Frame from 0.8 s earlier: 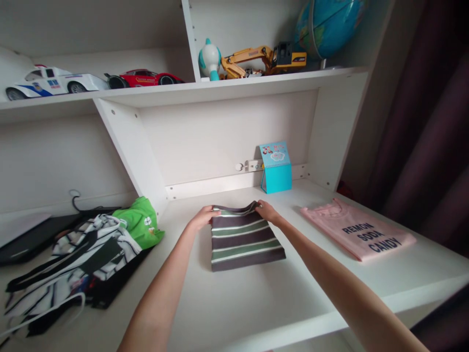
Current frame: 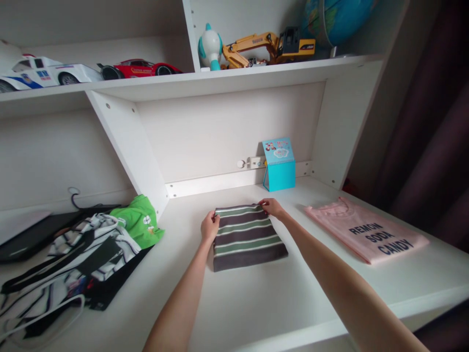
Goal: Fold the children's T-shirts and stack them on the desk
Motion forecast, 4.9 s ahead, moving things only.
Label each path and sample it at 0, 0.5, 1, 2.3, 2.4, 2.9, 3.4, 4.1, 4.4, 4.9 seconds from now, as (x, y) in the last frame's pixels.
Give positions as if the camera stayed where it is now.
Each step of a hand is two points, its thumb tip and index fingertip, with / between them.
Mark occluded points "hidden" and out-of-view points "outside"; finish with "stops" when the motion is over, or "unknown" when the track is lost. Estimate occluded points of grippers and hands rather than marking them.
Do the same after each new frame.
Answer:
green and dark grey striped T-shirt: (247, 236) (245, 234) (245, 233) (248, 250) (254, 251) (254, 263) (250, 261) (316, 259) (389, 229) (382, 238)
left hand: (218, 216)/(218, 215) (217, 216)/(218, 215) (217, 216)/(218, 215) (212, 213)/(214, 205) (222, 216)/(225, 206) (220, 239)/(222, 225) (224, 245)/(223, 230) (276, 259)/(271, 233) (336, 234)/(325, 208) (314, 257)/(302, 230)

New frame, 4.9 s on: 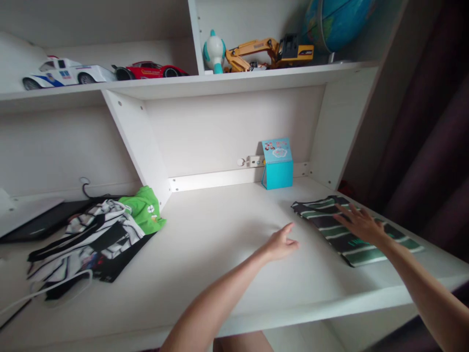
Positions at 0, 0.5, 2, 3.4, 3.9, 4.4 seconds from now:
green and dark grey striped T-shirt: (329, 216) (318, 218) stops
white striped T-shirt with black pocket: (92, 238) (82, 246) (214, 201) (241, 245) (227, 214) (233, 233)
left hand: (300, 248)/(292, 224) (129, 214)/(124, 205) (167, 186)/(171, 187) (169, 247)/(180, 241) (166, 175)/(170, 172) (170, 265)/(183, 258)

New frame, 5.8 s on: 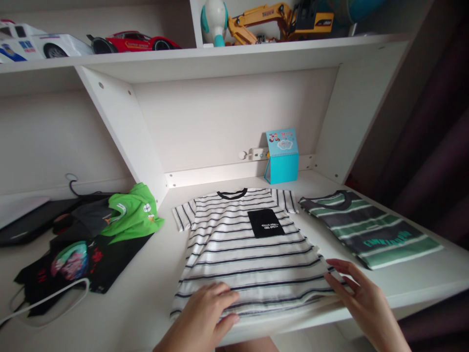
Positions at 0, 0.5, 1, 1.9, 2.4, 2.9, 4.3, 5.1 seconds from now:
white striped T-shirt with black pocket: (245, 252) (229, 243) (242, 240) (234, 131) (238, 217) (240, 212) (253, 247) (265, 247)
left hand: (236, 319)/(245, 301) (265, 261)/(285, 228) (229, 171)/(243, 163) (84, 96)/(91, 105) (142, 132)/(145, 140) (160, 240)/(170, 233) (188, 193)/(186, 187) (216, 198)/(218, 195)
right hand: (328, 276)/(328, 264) (272, 251)/(279, 225) (279, 256)/(273, 258) (422, 78)/(412, 63) unknown

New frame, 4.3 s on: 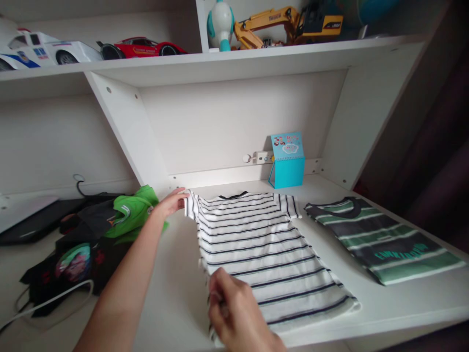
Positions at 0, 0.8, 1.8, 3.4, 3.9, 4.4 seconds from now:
white striped T-shirt with black pocket: (256, 254) (270, 255) (263, 256) (254, 261) (244, 264) (242, 262)
left hand: (191, 196)/(189, 189) (220, 201)/(221, 198) (208, 202)/(213, 200) (230, 204)/(231, 197) (226, 205)/(228, 202) (222, 209)/(224, 202)
right hand: (215, 302)/(209, 298) (238, 313)/(236, 290) unknown

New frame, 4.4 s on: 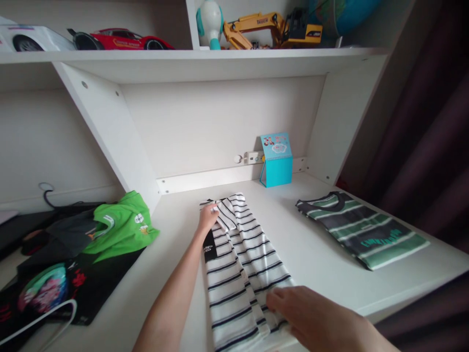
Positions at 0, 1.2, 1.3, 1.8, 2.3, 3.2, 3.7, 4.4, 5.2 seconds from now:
white striped T-shirt with black pocket: (242, 266) (247, 262) (245, 261) (245, 266) (245, 267) (253, 287) (240, 235) (238, 233) (248, 259)
left hand: (216, 212)/(218, 205) (226, 214)/(221, 207) (225, 214)/(221, 206) (226, 213)/(221, 205) (227, 214)/(222, 205) outside (218, 218)/(214, 220) (213, 207)/(210, 203) (281, 298)/(280, 271)
right hand: (298, 328)/(273, 316) (271, 273)/(258, 244) (298, 306)/(277, 264) (315, 312)/(299, 304) (312, 327)/(292, 292) (343, 347)/(306, 333) (248, 207)/(250, 208) (253, 203)/(256, 200) (262, 236)/(253, 236)

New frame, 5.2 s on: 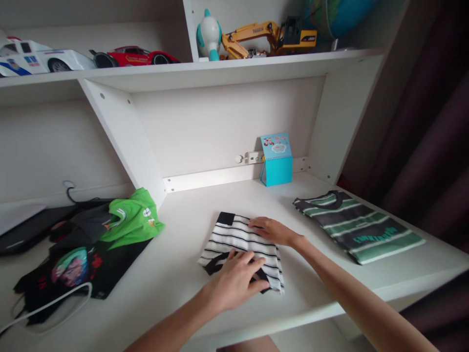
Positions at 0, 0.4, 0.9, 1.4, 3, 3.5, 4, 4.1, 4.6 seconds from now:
white striped T-shirt with black pocket: (242, 249) (245, 249) (247, 264) (244, 262) (362, 209) (357, 215) (352, 222) stops
bright green T-shirt: (135, 218) (135, 218) (135, 218) (135, 218) (135, 218) (135, 218) (138, 218) (138, 218) (209, 211)
left hand: (267, 281)/(269, 260) (214, 233)/(214, 222) (209, 237)/(206, 242) (200, 246)/(200, 243) (339, 225)/(327, 202) (280, 247)/(276, 230) unknown
right hand: (256, 230)/(248, 229) (261, 272)/(260, 275) (253, 217)/(251, 214) (244, 214)/(240, 204) (376, 195)/(376, 191) unknown

